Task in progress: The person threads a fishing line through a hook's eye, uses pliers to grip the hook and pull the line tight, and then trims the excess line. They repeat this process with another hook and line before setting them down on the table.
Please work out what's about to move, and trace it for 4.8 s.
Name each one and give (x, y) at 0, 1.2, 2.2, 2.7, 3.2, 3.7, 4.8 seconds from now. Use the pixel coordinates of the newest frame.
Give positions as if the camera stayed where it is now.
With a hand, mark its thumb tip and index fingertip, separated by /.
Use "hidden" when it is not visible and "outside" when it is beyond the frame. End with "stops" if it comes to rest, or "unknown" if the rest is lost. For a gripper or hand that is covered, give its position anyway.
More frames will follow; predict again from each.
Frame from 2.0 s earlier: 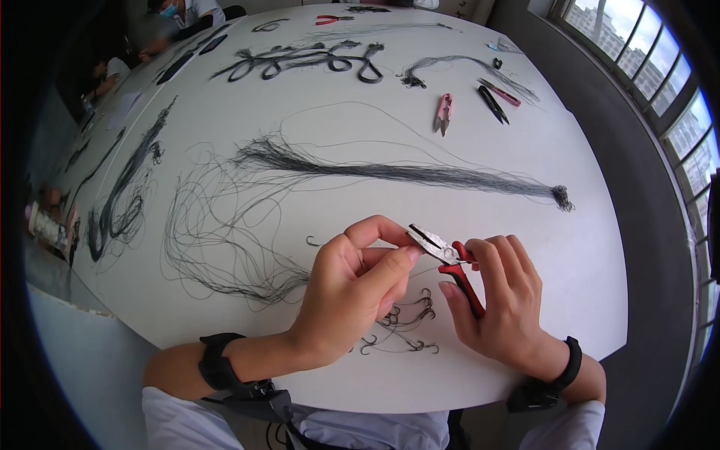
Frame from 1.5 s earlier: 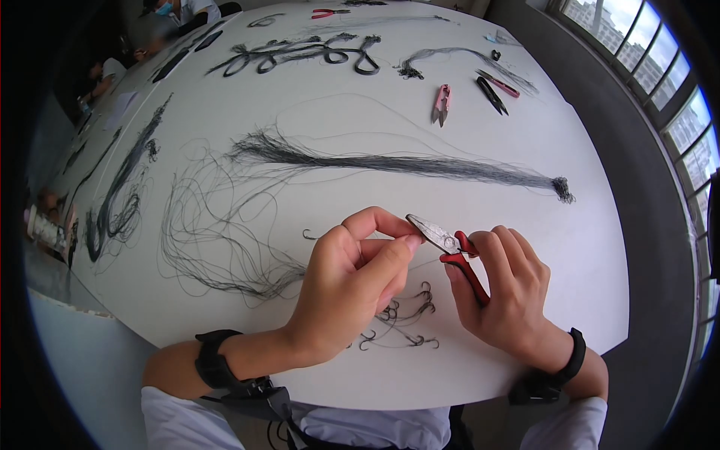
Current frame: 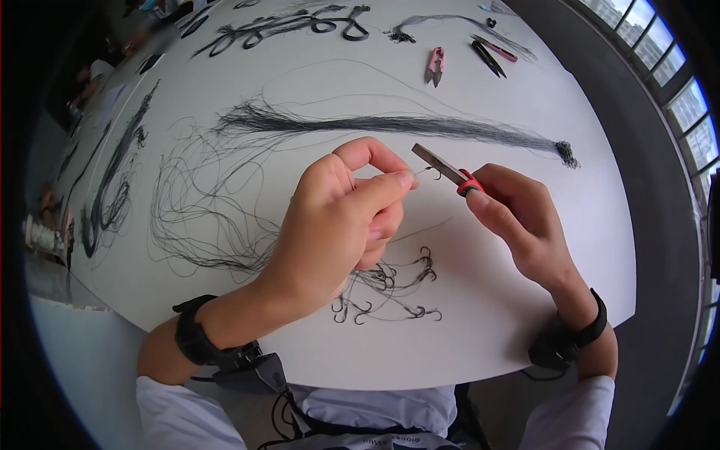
red-handled pliers: (464, 181) (484, 190) (455, 187) stops
fishing hook with thin line: (432, 171) (452, 164) (461, 221) (481, 238) (480, 243) (472, 244) (473, 242)
left hand: (409, 175)/(407, 184) (420, 169)/(417, 179) (450, 212)/(446, 219) (451, 228)/(455, 229) (441, 241)/(457, 235) (433, 240)/(452, 234) (431, 240)/(444, 239)
right hand: (472, 194)/(475, 208) (500, 186)/(488, 227) (486, 221)/(464, 206) (499, 245)/(483, 264) (497, 248)/(482, 270) (488, 250)/(476, 250) (493, 237)/(499, 261)

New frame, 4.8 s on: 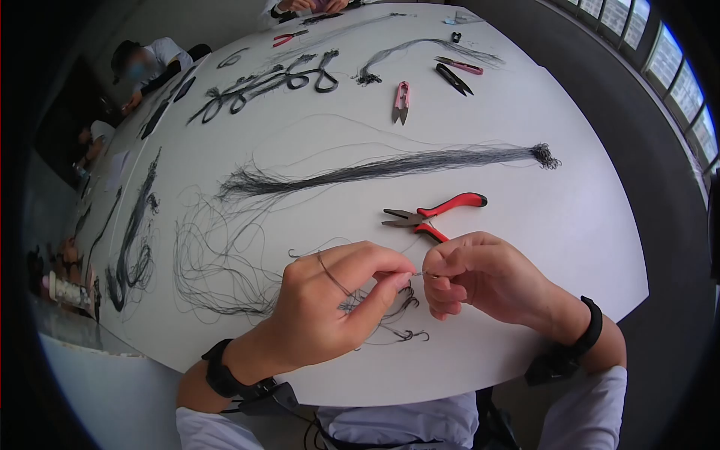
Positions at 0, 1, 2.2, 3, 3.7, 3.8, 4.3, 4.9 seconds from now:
fishing hook with thin line: (425, 273) (525, 156) (487, 157) hidden hidden hidden hidden hidden
fishing hook with thin line: hidden hidden hidden (388, 274) (394, 276) (392, 275) (395, 259) (402, 253)
left hand: (389, 277)/(398, 275) (234, 167)/(239, 169) (327, 196)/(334, 200) (371, 275)/(371, 267) (377, 277)/(375, 270) (376, 277)/(374, 270) (376, 270)/(378, 263) (382, 271)/(387, 266)
right hand: (445, 265)/(452, 286) (531, 148)/(530, 151) (502, 152)/(502, 154) (403, 277)/(396, 272) (411, 278)/(397, 264) (410, 277)/(395, 263) (410, 257)/(403, 253) (420, 251)/(404, 241)

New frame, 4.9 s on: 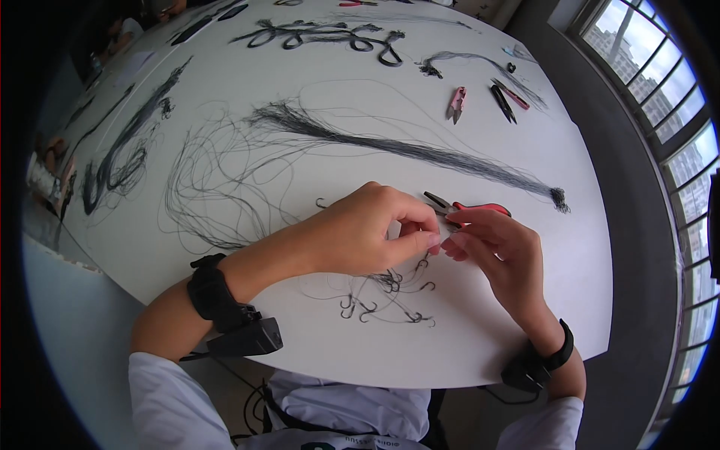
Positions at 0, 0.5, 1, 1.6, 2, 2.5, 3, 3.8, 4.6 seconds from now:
fishing hook with thin line: (448, 235) (475, 213) (440, 278) (382, 352) (441, 315) (511, 244) (465, 248) (417, 286) (459, 269)
left hand: (425, 246)/(427, 244) (432, 171)/(439, 238) (418, 110)/(493, 146) (402, 95)/(453, 96) (461, 185)/(453, 254) (467, 202)/(450, 335) (517, 264)/(460, 388) outside/(530, 72) (463, 241)/(431, 293)
right hand: (463, 238)/(453, 225) (557, 240)/(542, 253) (445, 284)/(448, 284) (396, 350)/(391, 346) (457, 326)/(462, 322) (507, 249)/(506, 256) (466, 237)/(461, 250) (428, 278)/(433, 274) (478, 275)/(482, 273)

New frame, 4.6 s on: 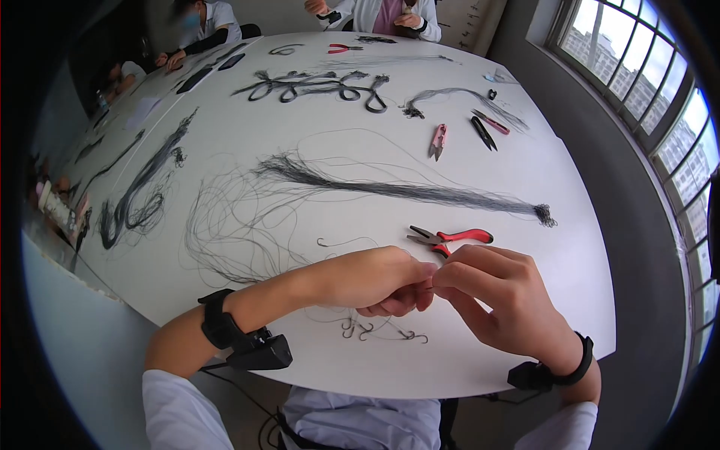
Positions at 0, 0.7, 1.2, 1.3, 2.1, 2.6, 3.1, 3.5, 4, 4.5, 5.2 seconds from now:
fishing hook with thin line: (432, 286) (443, 297) (445, 295) (445, 295) (449, 291) (430, 208) (417, 201) (432, 240) (437, 265) (433, 263) (426, 252)
left hand: (435, 262)/(413, 308) (436, 296)/(425, 342) (434, 296)/(430, 344) (429, 298)/(437, 338) (432, 299)/(442, 331) (421, 212)/(424, 250) (410, 202)/(418, 235) (422, 248)/(420, 279) (422, 268)/(422, 297) (420, 260)/(423, 269) (414, 254)/(416, 263)
right hand: (449, 289)/(447, 286) (463, 298)/(454, 290) (462, 296)/(454, 290) (462, 297)/(456, 291) (458, 289)/(448, 275) (395, 302)/(377, 318) (399, 323)/(391, 318) (454, 242)/(447, 218) (451, 263)/(451, 255) (445, 263)/(444, 262) (444, 260)/(434, 254)

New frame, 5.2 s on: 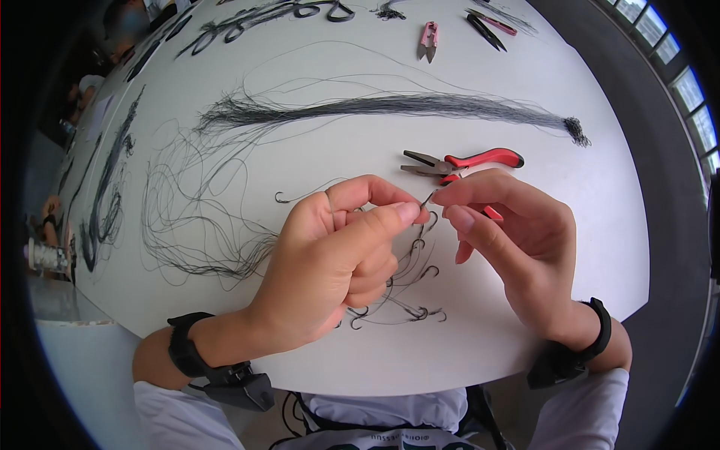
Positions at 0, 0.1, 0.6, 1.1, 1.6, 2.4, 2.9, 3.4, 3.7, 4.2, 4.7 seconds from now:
fishing hook with thin line: (429, 198) (428, 197) (437, 203) (422, 194) (432, 206) (434, 208) (433, 205) (438, 208) (438, 207) (389, 152) (394, 161)
left hand: (407, 205)/(413, 219) (409, 205)/(415, 219) (417, 219)/(421, 227) (404, 207)/(414, 216) (412, 219)/(415, 228) (412, 215)/(423, 227) (415, 227)/(416, 229) (418, 236)/(415, 234) (417, 227)/(418, 229) (365, 171)/(374, 180) (370, 177)/(386, 175)
right hand: (460, 211)/(443, 199) (455, 211)/(435, 197) (447, 214)/(443, 209) (452, 207)/(434, 197) (447, 219)/(447, 207) (457, 215)/(460, 205) (455, 218)/(459, 204) (461, 217)/(467, 205) (462, 215)/(467, 202) (471, 206)/(490, 176) (470, 212)/(487, 185)

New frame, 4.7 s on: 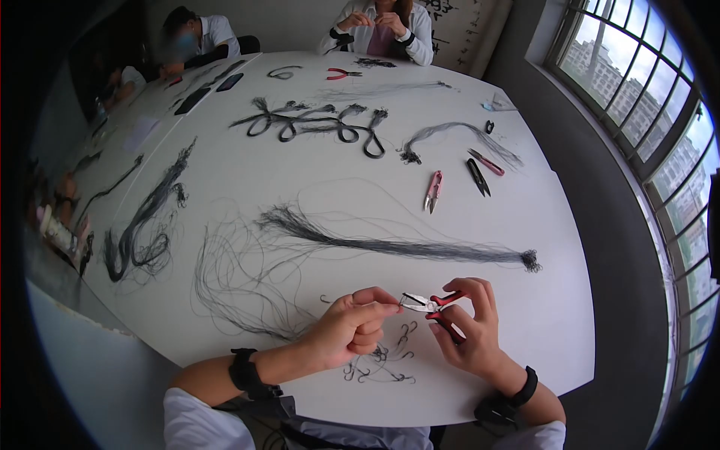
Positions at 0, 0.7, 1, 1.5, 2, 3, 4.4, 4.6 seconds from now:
fishing hook with thin line: (402, 300) (402, 315) (402, 316) (404, 312) (401, 304) (417, 327) (415, 331) (406, 311)
left hand: (389, 306)/(397, 307) (392, 318)/(395, 317) (394, 318)/(394, 320) (397, 317)/(395, 322) (394, 311)/(395, 315) (406, 329)/(408, 335) (409, 338)/(411, 340) (395, 319)/(400, 319)
right hand: (434, 325)/(444, 315) (423, 331)/(436, 307) (425, 331)/(436, 311) (429, 330)/(437, 314) (429, 328)/(436, 312) (436, 319)/(429, 307) (428, 336)/(422, 319) (433, 327)/(441, 304)

